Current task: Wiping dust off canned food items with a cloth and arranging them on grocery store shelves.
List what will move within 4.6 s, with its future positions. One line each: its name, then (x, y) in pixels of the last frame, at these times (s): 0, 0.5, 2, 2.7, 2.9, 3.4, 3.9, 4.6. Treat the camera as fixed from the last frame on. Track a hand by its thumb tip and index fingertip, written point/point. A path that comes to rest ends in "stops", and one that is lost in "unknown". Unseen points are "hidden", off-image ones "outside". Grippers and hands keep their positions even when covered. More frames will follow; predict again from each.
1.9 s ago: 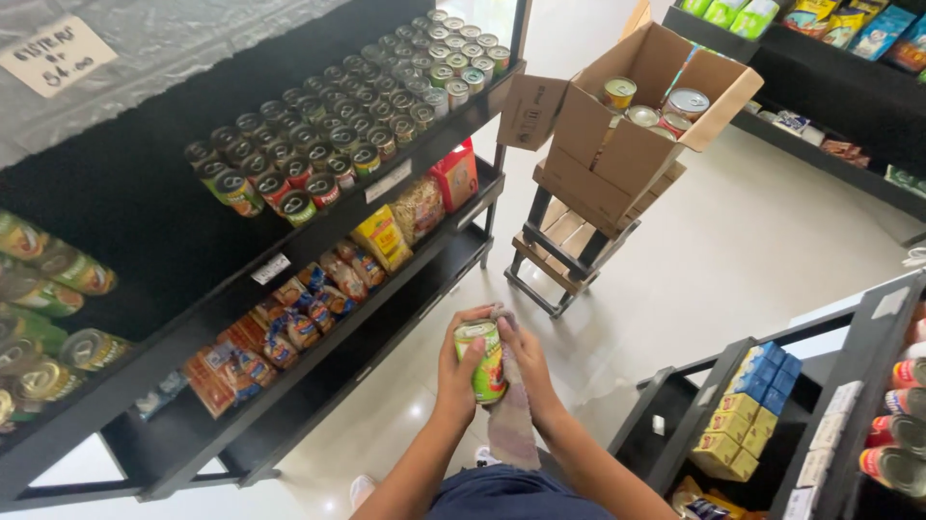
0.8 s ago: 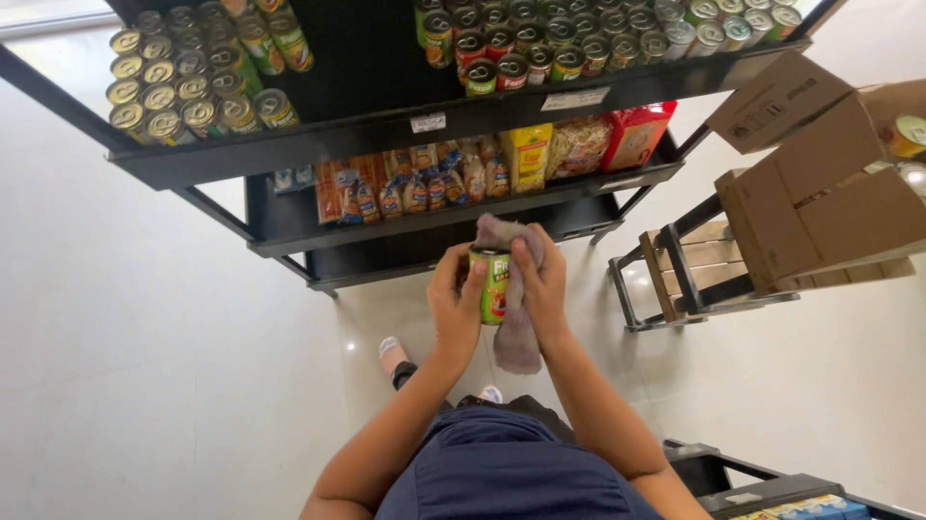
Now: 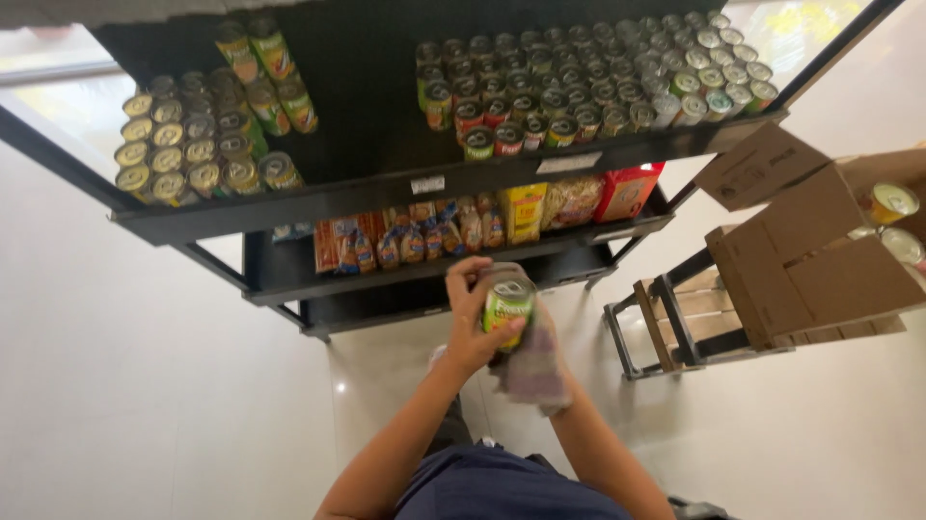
gray-purple cloth: (532, 361) (490, 210) (337, 229) (278, 184) (264, 174) (332, 240) (428, 277) (511, 384)
green-labeled food can: (508, 312) (424, 132) (446, 130) stops
green and yellow food can: (279, 172) (279, 172) (279, 172) (279, 172) (304, 189) hidden hidden (555, 377)
left hand: (519, 321)/(510, 281) (430, 148)/(407, 109) (293, 242)/(288, 236) (214, 206)/(203, 190) (232, 196)/(194, 153) (383, 251)/(390, 237) (472, 308)/(477, 283) (551, 360)/(562, 354)
right hand: (522, 297)/(501, 284) (489, 150)/(504, 144) (324, 172)/(330, 173) (245, 174)/(252, 147) (246, 170)/(251, 143) (323, 206)/(338, 207) (430, 243)/(450, 252) (518, 382)/(582, 388)

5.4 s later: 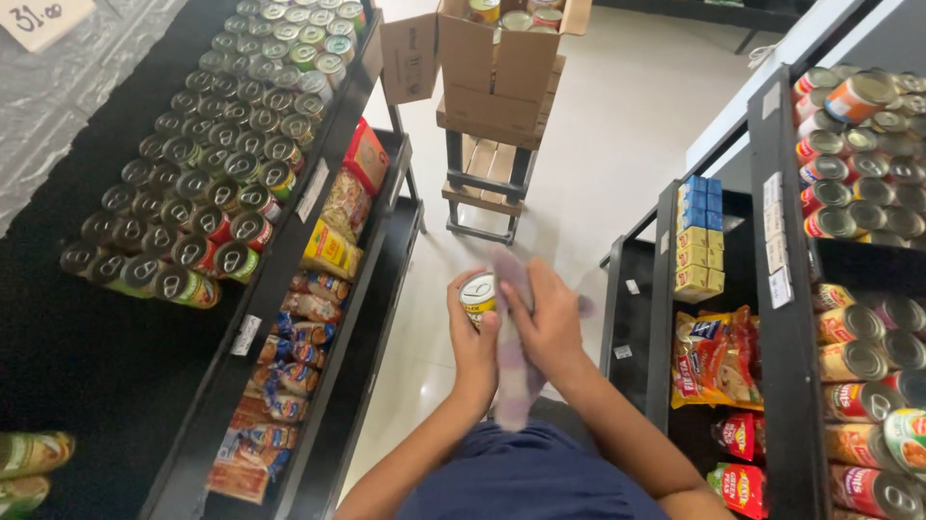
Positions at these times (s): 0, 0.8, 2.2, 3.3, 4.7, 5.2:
gray-purple cloth: (514, 344) (523, 289) (303, 358) (264, 339) outside outside
green and yellow food can: (479, 300) (481, 293) (316, 379) (167, 306) (141, 344) (141, 344)
green can with orange picture: (36, 452) (36, 452) (36, 452) (36, 452) (36, 452) outside
left hand: (485, 307)/(481, 271) (489, 280)/(474, 257) (306, 398)/(289, 382) (179, 327)/(99, 334) outside outside
right hand: (506, 290)/(522, 280) (483, 243)/(462, 237) (283, 325)/(254, 315) (185, 302)/(186, 289) outside outside

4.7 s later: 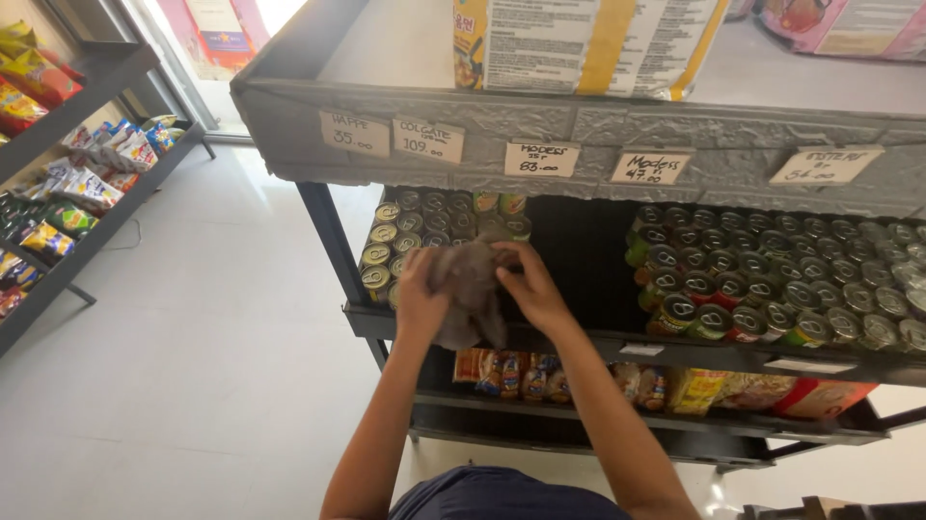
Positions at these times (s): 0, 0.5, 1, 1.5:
gray-purple cloth: (469, 293) (384, 260) stops
green can with orange picture: (517, 231) (515, 230) (515, 230) (492, 264)
left hand: (460, 279)/(451, 250) (474, 243)/(458, 212) (484, 248)/(470, 216) (492, 261)/(481, 227)
right hand: (497, 265)/(494, 246) (510, 244)/(537, 209) (506, 231)/(523, 212) (516, 206)/(529, 191)

